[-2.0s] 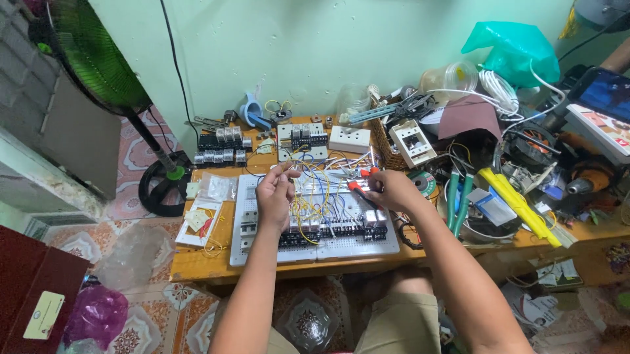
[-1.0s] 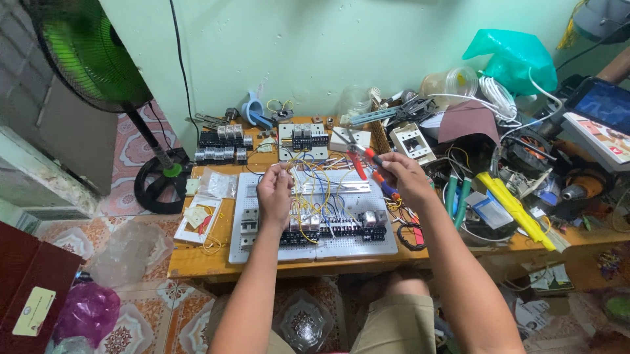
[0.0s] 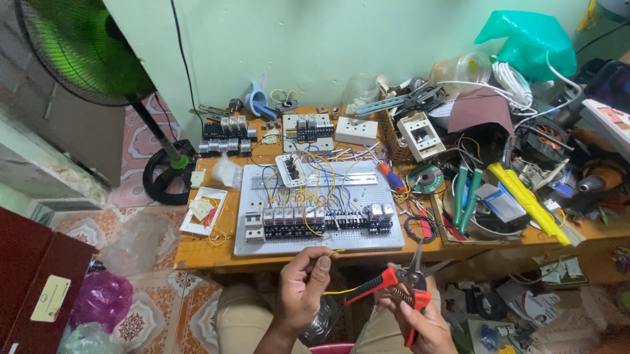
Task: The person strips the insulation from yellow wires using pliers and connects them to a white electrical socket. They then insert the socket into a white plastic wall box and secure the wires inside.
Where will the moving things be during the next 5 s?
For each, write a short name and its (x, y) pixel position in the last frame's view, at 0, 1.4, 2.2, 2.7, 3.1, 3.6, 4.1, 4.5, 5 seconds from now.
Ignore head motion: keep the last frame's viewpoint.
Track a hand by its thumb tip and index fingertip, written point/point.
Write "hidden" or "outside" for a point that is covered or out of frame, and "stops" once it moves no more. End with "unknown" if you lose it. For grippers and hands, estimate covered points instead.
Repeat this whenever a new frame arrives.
red-handled pliers: (404, 286) (365, 294) (360, 300) (351, 307) (331, 316) (282, 293) (218, 249) (285, 221) (369, 177)
short yellow wire: (335, 289) (320, 256) (347, 290) (331, 298) (318, 312) (258, 292) (212, 306) (205, 320) (299, 300)
left hand: (328, 260)/(338, 259) (351, 279)/(353, 290) (348, 293)/(349, 295) (351, 317)/(340, 301) (329, 315)/(321, 312) (275, 288)/(264, 293) (190, 303)/(201, 296) (197, 301)/(208, 298) (282, 268)/(286, 266)
right hand: (404, 303)/(398, 280) (370, 319)/(360, 275) (363, 318)/(355, 281) (360, 331)/(344, 286) (339, 343)/(324, 298) (292, 324)/(280, 271) (223, 255)/(225, 220) (292, 244)/(277, 200) (369, 189)/(365, 161)

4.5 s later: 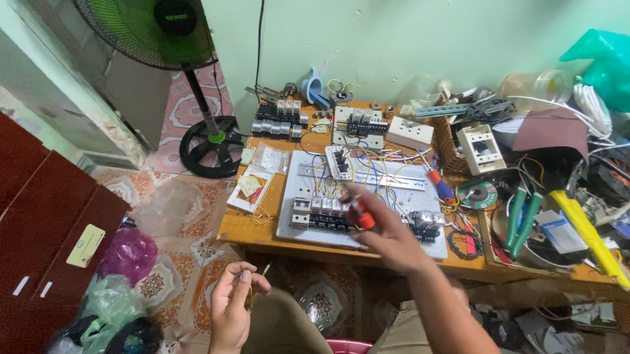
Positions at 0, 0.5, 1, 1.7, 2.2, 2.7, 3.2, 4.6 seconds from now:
red-handled pliers: (358, 210) (434, 181) (460, 176) (540, 176) stops
short yellow wire: (251, 292) (349, 291) (399, 257) (434, 191) (439, 170) (428, 171) (421, 177) (401, 180)
white wired socket plate: (340, 162) (340, 162) (340, 162) (340, 162) (342, 156) (340, 158) (351, 157) (368, 146)
left hand: (246, 273)/(255, 272) (336, 256)/(338, 255) (361, 235)/(359, 237) (379, 178)/(375, 181) (350, 162)/(344, 144) (349, 166)/(341, 149) (355, 174)/(355, 141) (364, 167)/(375, 159)
right hand: (356, 235)/(343, 188) (422, 193)/(420, 164) (404, 175)/(407, 158) (399, 174)/(392, 173) (409, 145)/(406, 144) (399, 150)/(396, 151) (388, 159)/(388, 158) (390, 162)/(388, 159)

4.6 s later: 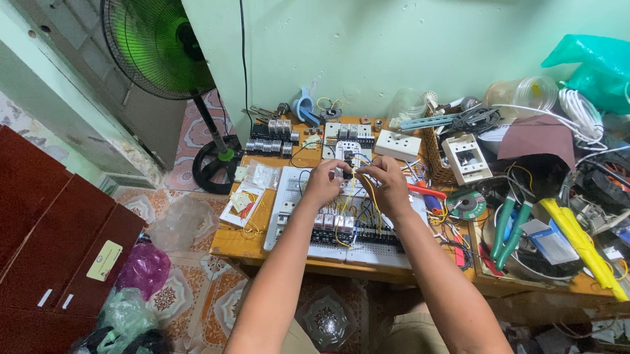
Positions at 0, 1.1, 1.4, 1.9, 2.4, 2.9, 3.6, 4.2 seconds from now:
short yellow wire: (372, 191) (370, 190) (370, 189) (366, 189) (338, 188) (339, 183) (301, 178) (299, 178)
blue and orange screwdriver: (429, 198) (429, 198) (429, 198) (429, 198) (429, 198) (438, 194) (432, 180) (394, 187)
left hand: (339, 179)/(349, 171) (338, 177)/(351, 169) (339, 178)/(352, 169) (351, 173)/(348, 168) (345, 165)/(345, 164) (346, 165)/(344, 165) (343, 158)/(343, 163) (339, 160)/(338, 162)
right hand: (361, 173)/(358, 171) (362, 174)/(359, 172) (362, 174)/(359, 172) (357, 173)/(357, 163) (432, 211)/(448, 197) (437, 199)/(449, 189) (456, 186)/(456, 175) (404, 186)/(414, 185)

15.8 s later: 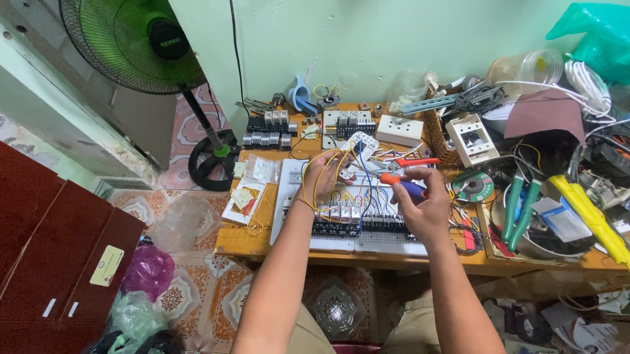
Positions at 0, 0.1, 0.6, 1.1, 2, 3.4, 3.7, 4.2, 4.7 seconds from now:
short yellow wire: (304, 172) (305, 172) (304, 173) (305, 171) (306, 172) (332, 186) (331, 185) (329, 177) (328, 178)
white wired socket plate: (358, 148) (360, 149) (357, 147) (357, 146) (357, 150) (350, 176) (348, 173) (342, 167) (348, 171)
blue and orange screwdriver: (398, 182) (398, 182) (397, 183) (394, 185) (389, 188) (431, 187) (431, 186) (441, 192) hidden
left hand: (348, 155)/(352, 157) (348, 155)/(352, 157) (348, 153)/(351, 155) (347, 153)/(351, 154) (348, 154)/(352, 158) (349, 191)/(349, 181) (346, 179)/(347, 175) (346, 179)/(342, 173) (321, 156)/(326, 147)
right hand: (399, 183)/(409, 172) (404, 177)/(410, 175) (395, 185)/(405, 177) (388, 188)/(402, 176) (384, 186)/(390, 182) (430, 192)/(435, 181) (429, 190)/(435, 181) (383, 196)/(384, 186) (389, 191)/(385, 178)

